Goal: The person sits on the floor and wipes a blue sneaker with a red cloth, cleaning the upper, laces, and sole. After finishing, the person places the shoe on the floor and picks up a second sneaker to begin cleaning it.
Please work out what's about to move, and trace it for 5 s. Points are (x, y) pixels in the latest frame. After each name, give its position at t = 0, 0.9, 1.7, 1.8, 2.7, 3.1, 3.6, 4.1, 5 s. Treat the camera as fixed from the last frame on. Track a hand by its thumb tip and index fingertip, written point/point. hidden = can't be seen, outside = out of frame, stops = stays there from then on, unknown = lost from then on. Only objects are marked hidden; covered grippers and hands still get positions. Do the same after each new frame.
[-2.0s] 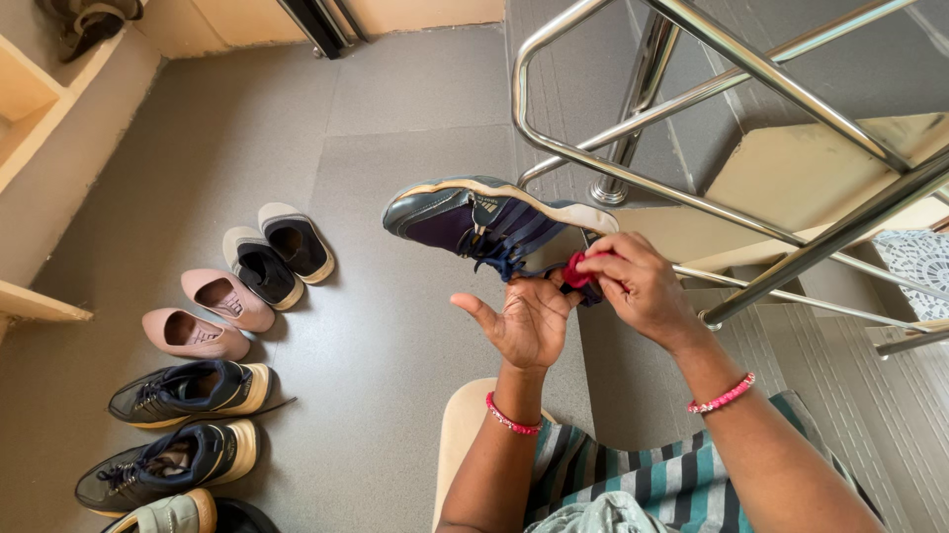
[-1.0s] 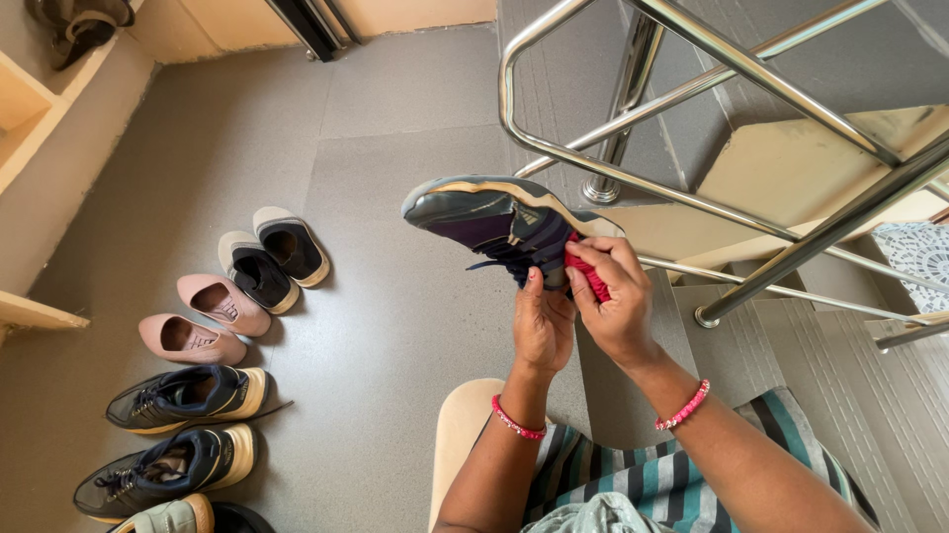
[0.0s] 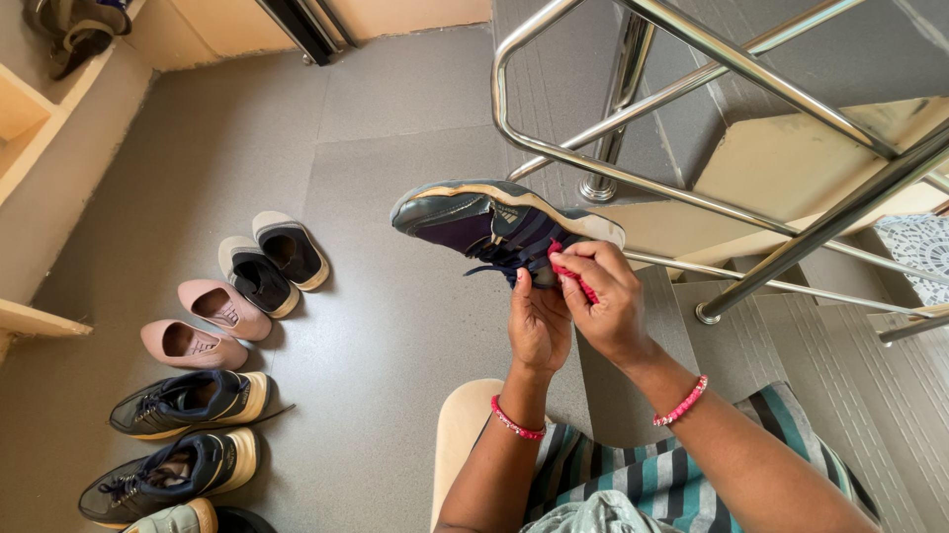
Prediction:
navy blue sneaker: (507, 231) (509, 234) (514, 237) (512, 233) (527, 233) (535, 233) (549, 221) (553, 252) (584, 272)
red cloth: (572, 272) (583, 274) (592, 265) (582, 270) (594, 260) (610, 249) (593, 263) (722, 266) (698, 259)
left hand: (517, 270)/(552, 248) (530, 280)/(548, 258) (535, 285)/(557, 263) (529, 281)/(552, 262) (550, 285)/(566, 273) (558, 288)/(573, 272) (561, 276)/(560, 290) (551, 291)/(549, 288) (531, 277)/(543, 275)
right hand: (565, 276)/(558, 255) (572, 268)/(570, 253) (578, 258)/(577, 243) (568, 269)/(566, 256) (585, 251)/(581, 238) (602, 238)/(599, 226) (589, 259)/(583, 247) (752, 209)/(734, 226) (658, 305)/(678, 248)

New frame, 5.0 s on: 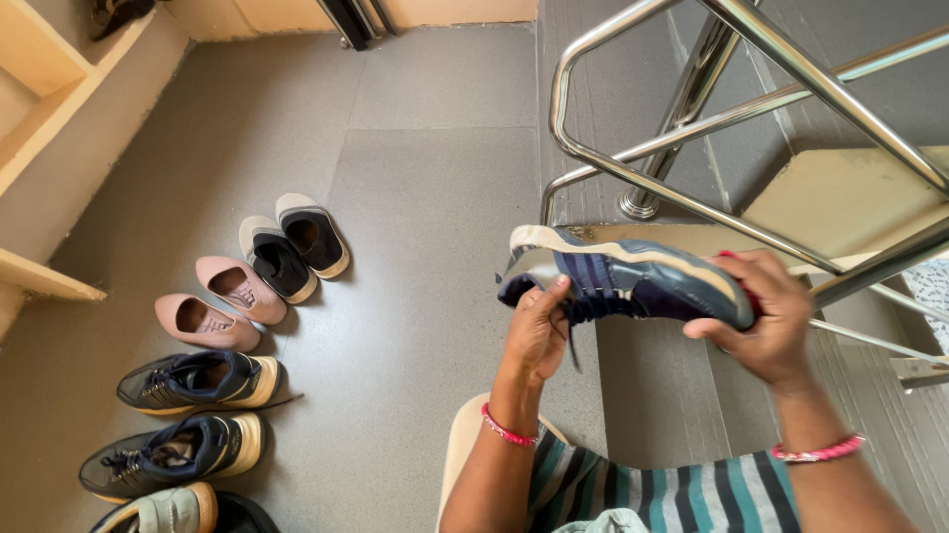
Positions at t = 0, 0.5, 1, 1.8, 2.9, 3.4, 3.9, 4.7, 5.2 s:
navy blue sneaker: (615, 283) (565, 281) (589, 253) (582, 246) (575, 245) stops
red cloth: (740, 281) hidden hidden (613, 236) (604, 246) (588, 260) (584, 258) (579, 268) (601, 253)
left hand: (559, 282)/(571, 282) (530, 275)/(543, 266) (543, 242)/(588, 232) (581, 268)/(601, 238) (561, 265)/(604, 241) (525, 256)/(582, 236) (550, 262)/(603, 246) (537, 257)/(593, 243) (545, 257)/(598, 240)

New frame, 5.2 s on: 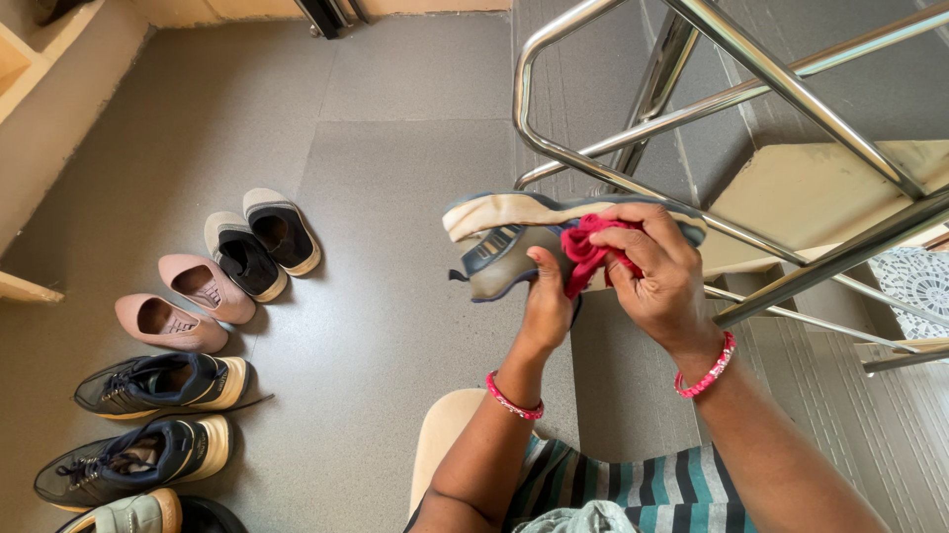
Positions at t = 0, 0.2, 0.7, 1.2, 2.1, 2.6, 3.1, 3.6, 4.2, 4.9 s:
red cloth: (596, 249) (576, 248) (566, 261) (572, 248) (574, 240) (567, 251) (575, 236) (575, 241) (579, 256) (569, 234)
left hand: (535, 253)/(589, 235) (547, 258)/(590, 229) (508, 248)/(567, 229) (538, 252)/(583, 228) (522, 245)/(572, 219) (514, 246)/(567, 224) (526, 250)/(566, 220) (520, 249)/(562, 223) (502, 246)/(547, 217) (489, 251)/(541, 219)
right hand: (604, 252)/(593, 233) (587, 256)/(571, 230) (583, 282)/(561, 261) (588, 259)/(563, 226) (589, 260)/(565, 228) (584, 271)/(561, 245) (599, 256)/(564, 218) (589, 258)/(567, 231) (598, 270)/(581, 252) (579, 258)/(566, 230)

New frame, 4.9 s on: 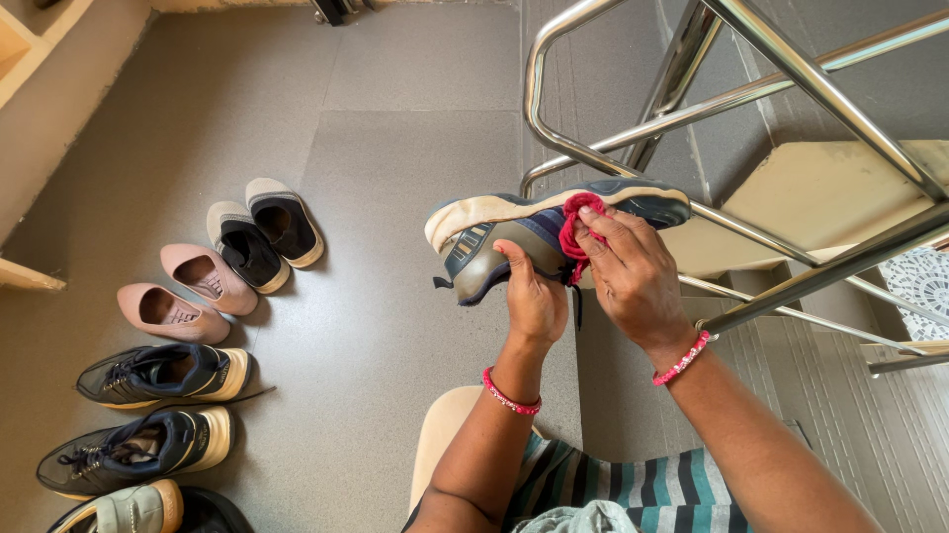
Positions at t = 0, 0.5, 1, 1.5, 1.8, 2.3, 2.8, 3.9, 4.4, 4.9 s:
navy blue sneaker: (552, 234) (537, 229) (557, 234) (549, 229) (579, 240) (580, 224) (573, 228) (576, 227) (569, 230) (604, 262)
red cloth: (580, 228) (579, 268) (561, 241) (558, 265) (578, 245) (550, 251) (557, 257) (590, 261) (570, 257) (615, 238)
left hand: (497, 245)/(549, 212) (485, 244)/(528, 207) (519, 245)/(576, 223) (492, 235)/(545, 211) (505, 250)/(587, 222) (468, 255)/(569, 235) (479, 266)/(571, 231) (626, 348)/(623, 259) (630, 332)/(619, 267) (620, 287)/(612, 241)
right hand: (589, 253)/(576, 224) (586, 276)/(576, 252) (575, 260)/(550, 231) (581, 278)/(560, 250) (578, 261)/(577, 236) (576, 272)/(556, 245) (578, 270)/(559, 249) (599, 270)/(583, 248) (585, 278)/(560, 257) (628, 241)/(607, 217)

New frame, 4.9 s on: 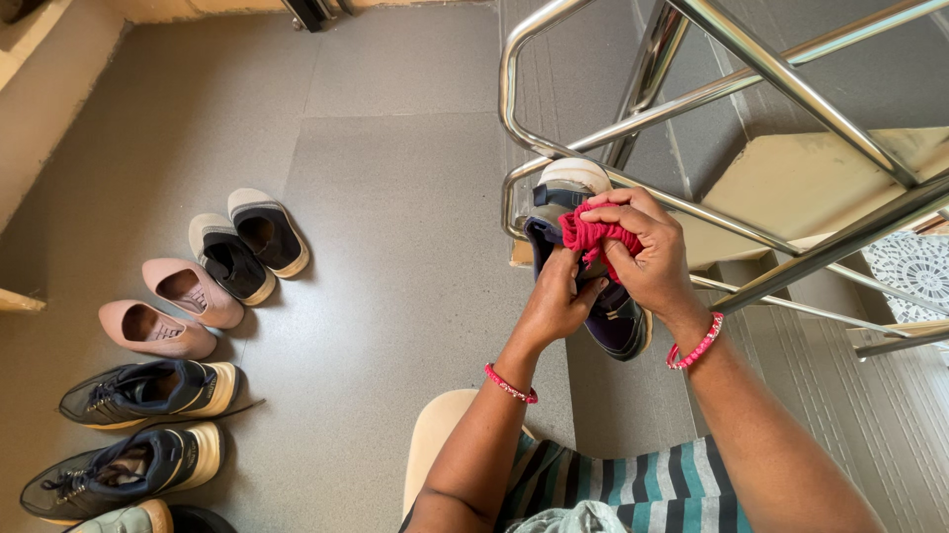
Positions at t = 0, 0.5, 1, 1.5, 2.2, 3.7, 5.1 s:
navy blue sneaker: (589, 259) (593, 268) (568, 259) (543, 255) (472, 218) (568, 231) (568, 237)
red cloth: (596, 235) (633, 224) (598, 228) (577, 259) (615, 285) (625, 188) (613, 206)
left hand: (606, 284)/(595, 238) (593, 281)/(578, 231) (562, 275)/(560, 232) (532, 263)/(527, 212) (461, 233)/(444, 215) (600, 272)/(601, 256) (597, 285)/(597, 260)
right hand: (610, 238)/(586, 215) (649, 225)/(628, 208) (618, 238)/(586, 207) (589, 271)/(576, 252) (626, 273)/(619, 231) (623, 226)/(612, 185) (620, 227)/(609, 201)

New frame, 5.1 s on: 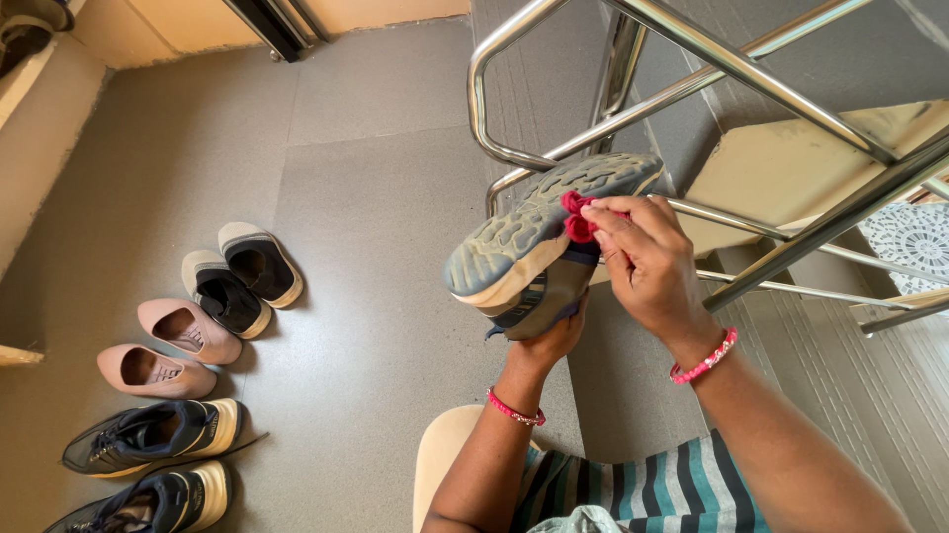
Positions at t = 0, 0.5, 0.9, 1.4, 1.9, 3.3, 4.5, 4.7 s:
navy blue sneaker: (549, 244) (540, 241) (541, 244) (541, 240) (546, 236) (578, 249) (667, 281) (674, 279)
red cloth: (580, 216) (573, 220) (574, 218) (586, 215) (602, 234) (615, 301) (681, 332) (680, 331)
left hand: (583, 290)/(580, 265) (575, 286)/(573, 266) (574, 286)/(573, 268) (568, 286)/(574, 266) (572, 275)/(580, 270) (450, 305)/(530, 269) (585, 331)/(553, 296) (605, 345)/(598, 320)
right hand: (590, 237)/(575, 213) (585, 242)/(565, 220) (591, 242)/(567, 222) (586, 247)/(566, 229) (607, 235)/(594, 219) (621, 259)/(620, 263) (738, 264)/(669, 248) (735, 261)/(667, 247)

